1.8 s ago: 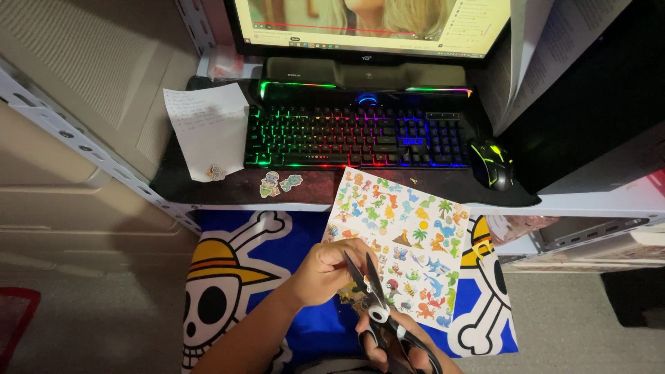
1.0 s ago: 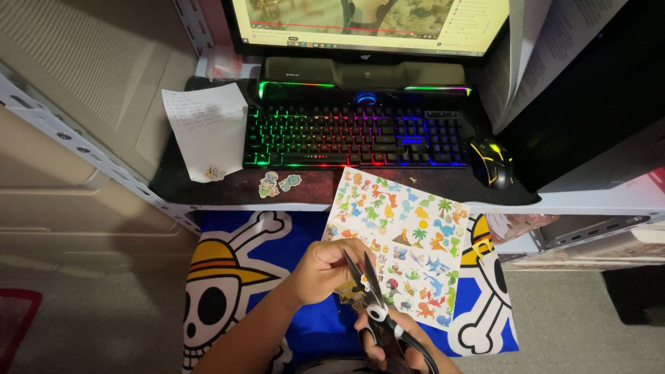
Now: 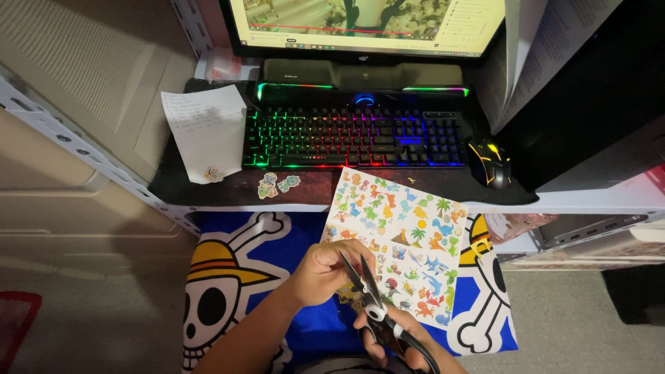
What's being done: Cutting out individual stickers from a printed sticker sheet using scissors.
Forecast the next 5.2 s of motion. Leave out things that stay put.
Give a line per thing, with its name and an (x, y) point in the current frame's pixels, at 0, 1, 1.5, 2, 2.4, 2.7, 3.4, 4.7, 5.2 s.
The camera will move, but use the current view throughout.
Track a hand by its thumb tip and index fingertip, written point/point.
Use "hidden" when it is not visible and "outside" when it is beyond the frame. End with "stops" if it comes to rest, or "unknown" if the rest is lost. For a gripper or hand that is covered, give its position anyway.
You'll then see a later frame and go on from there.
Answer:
left hand: (364, 267)/(363, 278) (366, 265)/(366, 278) (364, 269)/(367, 274) (361, 282)/(369, 273) (361, 281)/(364, 274) (363, 283)/(363, 276) (364, 284)/(368, 275) (360, 282)/(351, 292) (360, 283)/(353, 293)

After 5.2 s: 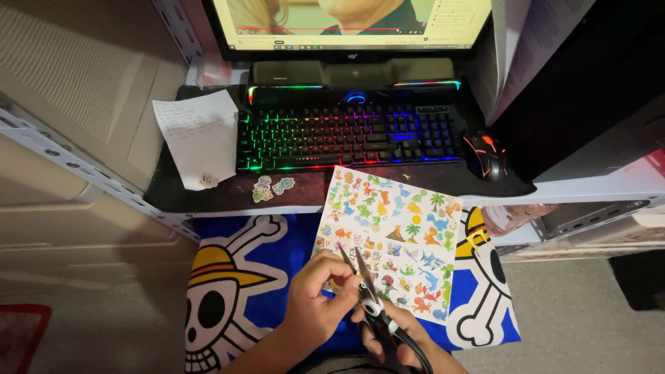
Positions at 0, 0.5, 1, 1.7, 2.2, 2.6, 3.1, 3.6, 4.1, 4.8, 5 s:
left hand: (354, 278)/(347, 288) (353, 281)/(348, 290) (357, 284)/(349, 297) (357, 284)/(350, 295) (357, 281)/(351, 289) (362, 281)/(354, 294) (360, 277)/(352, 287) (373, 289)/(364, 295) (363, 280)/(358, 290) stops
right hand: (402, 340)/(350, 322) (408, 344)/(354, 329) (408, 347)/(354, 331) (409, 348)/(352, 334) (412, 352)/(353, 327) (412, 348)/(353, 322) (415, 348)/(354, 327) (397, 359)/(351, 296) (404, 359)/(347, 314) (403, 352)/(351, 296) (408, 351)/(348, 309)

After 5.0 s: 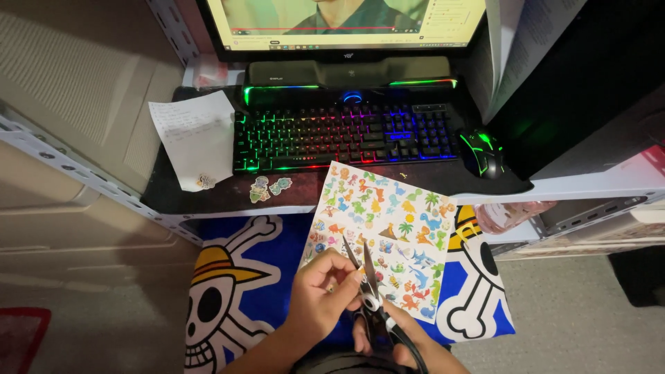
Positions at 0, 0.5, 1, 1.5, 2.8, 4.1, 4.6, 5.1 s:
black and white scissors: (372, 302) (373, 307) (377, 308) (379, 310) (438, 248) (385, 309) stops
small orange sticker: (362, 270) (363, 268) (366, 271) (366, 271) (382, 284) (376, 278) stops
left hand: (359, 276)/(351, 284) (358, 274)/(351, 282) (362, 276)/(356, 284) (362, 276)/(359, 282) (377, 289)/(369, 299) (370, 283)/(361, 292) stops
right hand: (401, 347)/(344, 306) (402, 355)/(349, 299) (407, 357)/(347, 318) (411, 357)/(348, 313) (395, 290)/(406, 248) (407, 358)/(368, 293) (409, 359)/(363, 296) (415, 366)/(353, 306)

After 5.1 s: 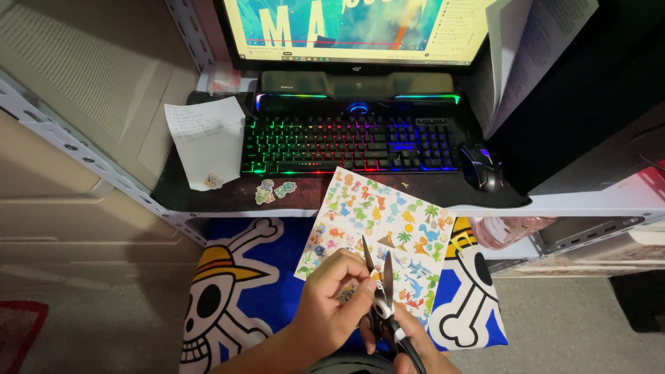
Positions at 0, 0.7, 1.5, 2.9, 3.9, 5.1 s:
left hand: (369, 281)/(365, 289) (371, 281)/(367, 288) (370, 281)/(366, 287) (372, 284)/(380, 251) (373, 284)/(382, 258) (364, 284)/(359, 287)
right hand: (408, 359)/(352, 304) (406, 359)/(357, 328) (407, 360)/(352, 315) (407, 357)/(354, 324) (409, 363)/(356, 322) (400, 363)/(353, 313)

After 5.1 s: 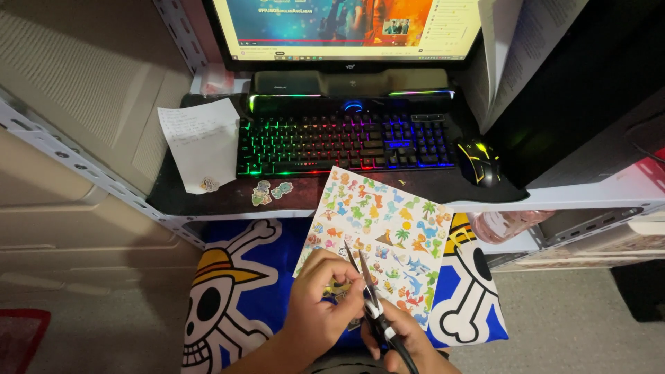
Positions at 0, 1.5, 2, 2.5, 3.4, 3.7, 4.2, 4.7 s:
left hand: (359, 281)/(354, 284) (354, 278)/(350, 286) (351, 274)/(347, 243) (361, 282)/(363, 257) (362, 275)/(372, 265) (362, 276)/(372, 261) stops
right hand: (395, 358)/(349, 310) (388, 355)/(347, 305) (399, 358)/(353, 321) (401, 350)/(350, 326) (401, 352)/(353, 326) (402, 352)/(352, 327) stops

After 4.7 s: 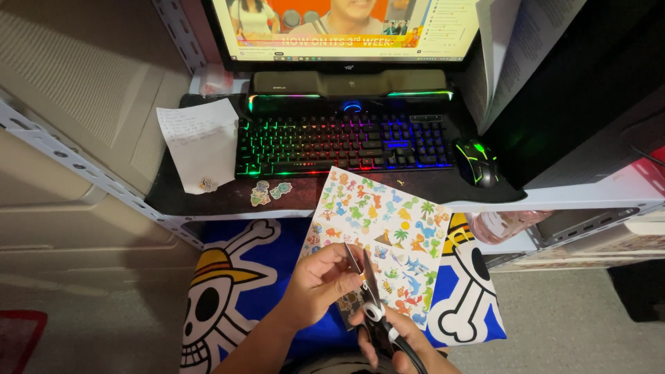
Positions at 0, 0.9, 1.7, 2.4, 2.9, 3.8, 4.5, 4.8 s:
black and white scissors: (373, 312) (364, 312) (428, 258) (441, 267) (444, 270) (430, 254) (391, 249) (384, 253)
small orange sticker: (363, 276) (348, 278) (373, 293) (385, 304) (385, 303) (369, 277) (275, 229) (243, 212)
left hand: (360, 277)/(367, 261) (350, 277)/(358, 245) (371, 292)/(368, 265) (380, 299)/(380, 282) (381, 301)/(378, 274) (364, 281)/(372, 272) (201, 182)/(207, 185) (229, 191)/(201, 178)
right hand: (402, 354)/(348, 322) (388, 353)/(341, 323) (387, 299)/(398, 259) (391, 302)/(407, 268) (392, 302)/(410, 271) (392, 282)/(409, 252) (389, 281)/(397, 248) (383, 286)/(387, 251)

